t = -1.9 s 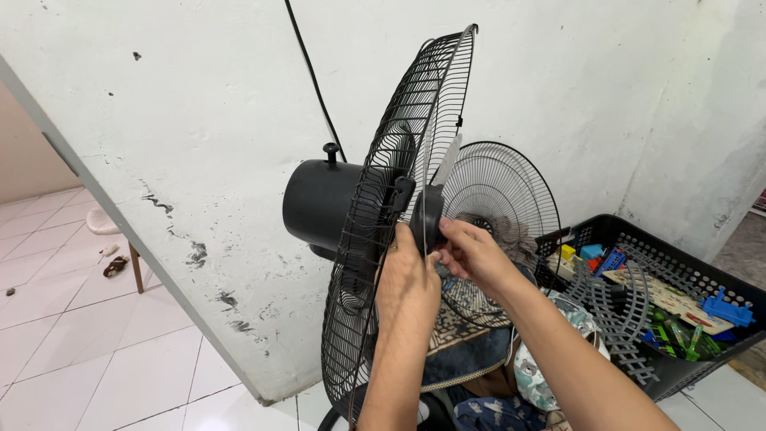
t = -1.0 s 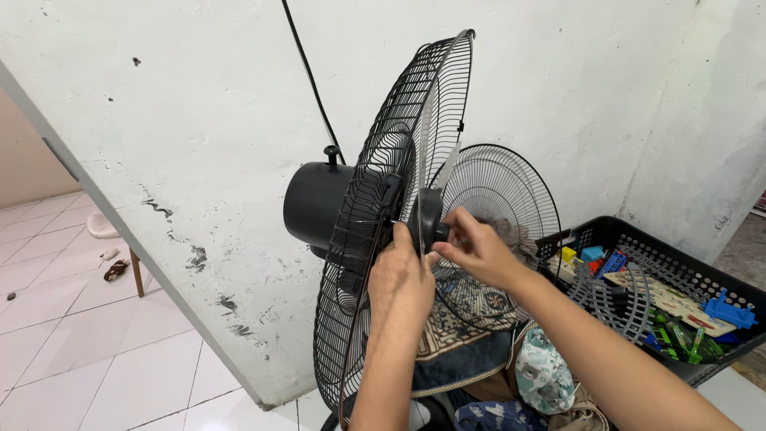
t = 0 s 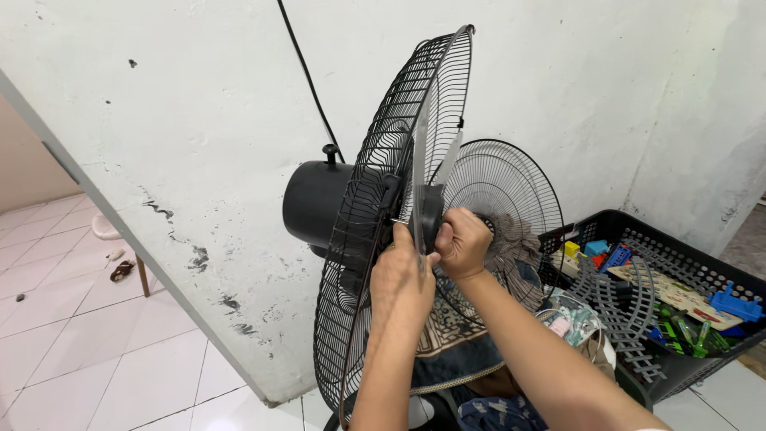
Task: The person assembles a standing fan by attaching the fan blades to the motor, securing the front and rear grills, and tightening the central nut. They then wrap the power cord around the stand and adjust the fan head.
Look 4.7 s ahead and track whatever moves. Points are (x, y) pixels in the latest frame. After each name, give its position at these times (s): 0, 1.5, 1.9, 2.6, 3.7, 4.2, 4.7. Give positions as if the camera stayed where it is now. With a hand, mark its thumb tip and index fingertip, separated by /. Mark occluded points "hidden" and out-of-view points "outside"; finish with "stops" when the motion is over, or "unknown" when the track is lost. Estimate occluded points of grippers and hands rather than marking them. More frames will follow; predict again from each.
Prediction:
black blade nut: (444, 230) hidden hidden (454, 244) (439, 237) hidden hidden
left hand: (434, 254)/(405, 231) (417, 259)/(406, 241) (416, 251)/(409, 241) (412, 245)/(410, 239) (406, 244)/(400, 244) (417, 238)/(411, 238) (418, 240)/(411, 238)
right hand: (442, 221)/(448, 227) (449, 202)/(436, 233) (451, 206)/(441, 241) (437, 228)/(446, 234) (434, 227)/(443, 235) (447, 213)/(434, 235) (449, 217)/(446, 230)

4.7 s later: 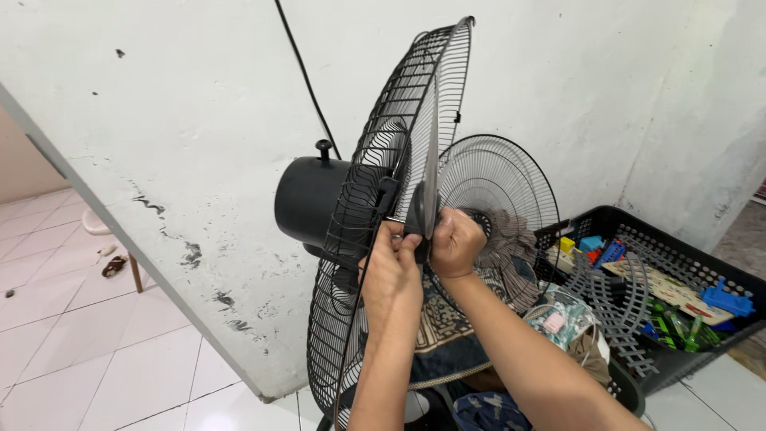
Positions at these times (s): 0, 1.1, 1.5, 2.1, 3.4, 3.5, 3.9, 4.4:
front wire grille with TD logo: (478, 224) (478, 227) (503, 240) (613, 270) (637, 271) (621, 270) (507, 250) (479, 238)
gray three-blade fan propeller: (423, 215) (440, 230) (442, 238) (437, 216) stops
left hand: (412, 236)/(405, 235) (417, 267)/(391, 247) (422, 275)/(387, 255) (435, 287)/(409, 275) (476, 295)/(447, 249) (480, 293)/(447, 239) (467, 287)/(477, 238) (415, 298)/(460, 268)
right hand: (444, 213)/(441, 227) (454, 326)/(450, 314) (498, 317)/(498, 300) (702, 232)/(684, 235) (713, 341)/(721, 336) (677, 331)/(664, 325) (561, 298)/(520, 300) (489, 267)/(446, 265)

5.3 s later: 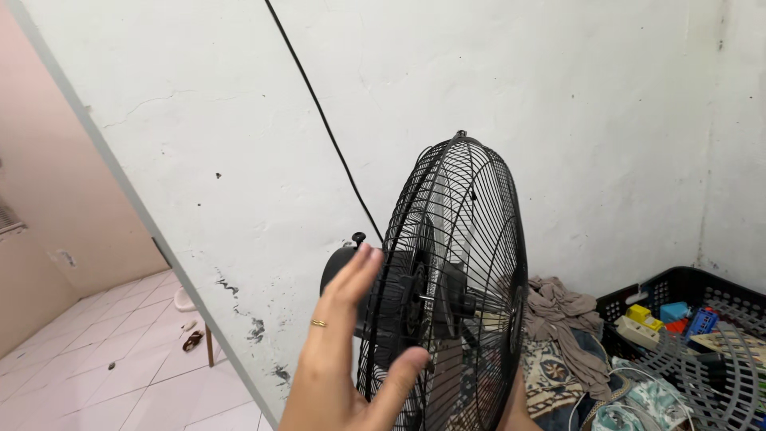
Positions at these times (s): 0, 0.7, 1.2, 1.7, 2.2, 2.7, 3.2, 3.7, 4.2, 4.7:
black standing fan: (395, 291) (390, 290) (386, 296) (380, 294) (371, 284) (365, 287) (374, 281) (379, 282) stops
front wire grille with TD logo: (491, 299) (483, 304) (474, 309) (468, 313) (409, 321) (395, 334) (415, 324) (428, 321) (431, 321) (433, 317)
gray three-blade fan propeller: (446, 299) (444, 304) (434, 313) (428, 318) (386, 315) (373, 327) (374, 328) (375, 328) (367, 336) (373, 336)
black blade nut: (467, 308) (460, 312) (447, 322) (438, 331) hidden hidden hidden hidden hidden hidden
left hand: (416, 342)/(375, 256) (347, 338)/(349, 277) (342, 349)/(348, 286) (322, 353)/(320, 292) (179, 338)/(182, 303) (170, 334)/(170, 301) (175, 319)/(183, 281) (188, 316)/(182, 277) (187, 319)/(182, 277) (193, 315)/(191, 273)
right hand: (509, 340)/(464, 336) (505, 341)/(462, 339) (496, 344)/(452, 344) (497, 348)/(457, 348) (493, 352)/(498, 359) (497, 367)/(500, 372) (515, 362)/(516, 366) (523, 358)/(523, 361) (525, 353)/(516, 358) (527, 357)/(519, 366)

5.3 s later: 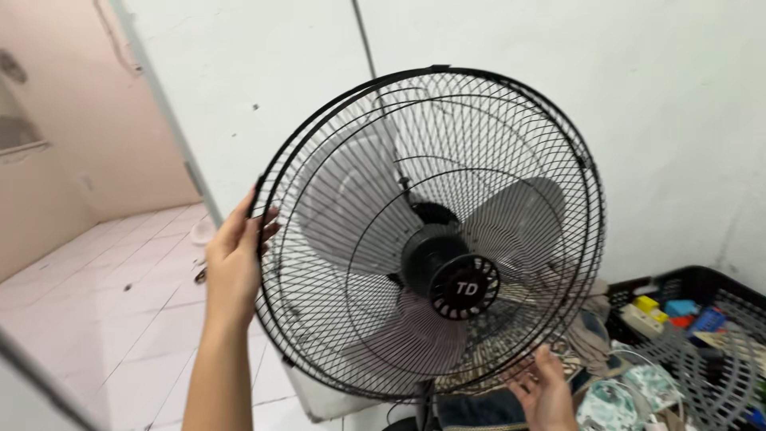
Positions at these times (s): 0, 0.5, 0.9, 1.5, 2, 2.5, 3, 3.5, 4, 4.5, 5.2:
black standing fan: (427, 230) (434, 233) (429, 227) (421, 220) (426, 223) (421, 222) (422, 214) (413, 210) (401, 210) (395, 209) (410, 219)
front wire grille with TD logo: (461, 277) (469, 279) (463, 270) (461, 271) (470, 267) (468, 260) (468, 248) (445, 245) (419, 248) (411, 243) (454, 265)
gray three-blade fan propeller: (434, 259) (439, 264) (436, 254) (440, 249) (446, 251) (442, 247) (442, 236) (426, 230) (405, 233) (397, 231) (426, 245)
left hand: (254, 220)/(253, 191) (257, 219)/(261, 190) (253, 220)/(257, 189) (245, 221)/(257, 193) (250, 218)/(262, 187) (245, 273)/(242, 236) (297, 370)/(290, 357) (320, 388)/(298, 370) (430, 394)/(420, 386) (429, 384)/(421, 377) (446, 391)/(438, 379)
right hand: (545, 338)/(542, 355) (558, 352)/(543, 347) (544, 337)/(539, 335) (533, 325)/(524, 333) (535, 317)/(536, 341) (539, 313)/(525, 328) (534, 313)/(528, 322) (526, 320)/(513, 326) (519, 326)/(506, 343) (518, 322)/(500, 337) (527, 321)/(507, 330)

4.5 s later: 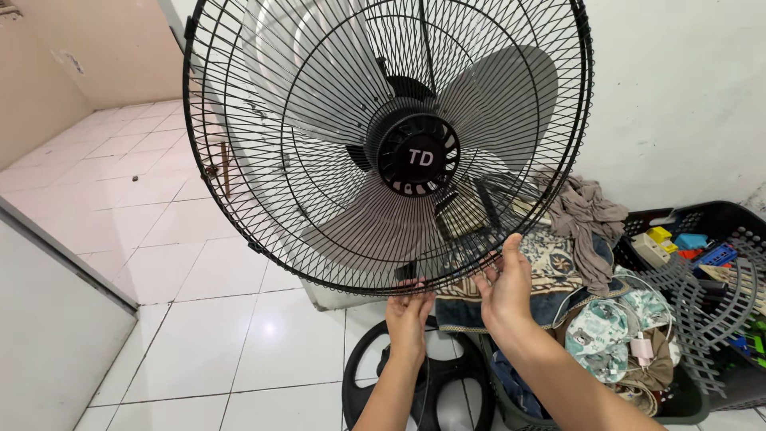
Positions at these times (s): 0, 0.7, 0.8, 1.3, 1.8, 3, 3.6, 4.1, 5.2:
black standing fan: (401, 108) (418, 122) (421, 125) (425, 124) (404, 131) (353, 125) (337, 123) (325, 131) (374, 140)
front wire grille with TD logo: (416, 148) (460, 177) (467, 179) (451, 183) (403, 204) (334, 199) (333, 199) (346, 208) (358, 222)
gray three-blade fan propeller: (402, 134) (432, 154) (439, 156) (432, 155) (399, 171) (345, 175) (336, 170) (343, 179) (365, 188)
left hand: (420, 290)/(413, 285) (436, 298)/(430, 287) (439, 298)/(433, 290) (435, 298)/(425, 290) (396, 291)/(391, 288) (340, 309)/(305, 306) outside (517, 26)/(518, 29) (478, 6)/outside
right hand: (519, 236)/(497, 251) (529, 237)/(507, 246) (532, 237)/(507, 246) (530, 249)/(504, 251) (488, 273)/(484, 278) (511, 164)/(557, 121) (489, 180)/(547, 130) (561, 84)/(529, 80) (536, 89)/(566, 38)

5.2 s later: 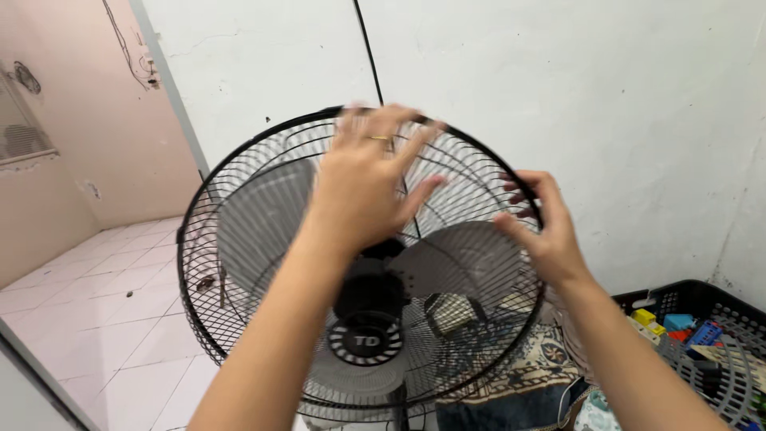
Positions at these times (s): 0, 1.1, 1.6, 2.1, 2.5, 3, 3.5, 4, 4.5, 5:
black standing fan: (375, 254) (447, 240) (427, 227) (411, 231) (405, 226) (407, 224) (409, 232) (412, 234) (421, 229) (403, 233)
front wire grille with TD logo: (365, 323) (529, 250) (461, 215) (429, 210) (419, 202) (424, 195) (427, 207) (439, 209) (479, 214) (438, 209)
gray three-blade fan propeller: (370, 293) (485, 236) (448, 222) (419, 219) (412, 213) (416, 208) (419, 218) (428, 220) (452, 216) (423, 218)
left hand: (444, 177)/(437, 124) (393, 224)/(371, 197) (430, 252)/(362, 221) (442, 267)/(370, 232) (441, 264)/(370, 232) (442, 265)/(365, 237) (409, 299)/(380, 276) (397, 300)/(386, 288) (408, 296)/(382, 290) (401, 313)/(357, 291)
right hand: (493, 214)/(508, 179) (513, 227)/(513, 161) (424, 212)/(408, 187) (397, 218)/(391, 210) (398, 213)/(389, 208) (389, 222)/(380, 219) (391, 198)/(385, 198) (390, 203)/(380, 194) (363, 200)/(365, 199) (370, 209)/(365, 211)

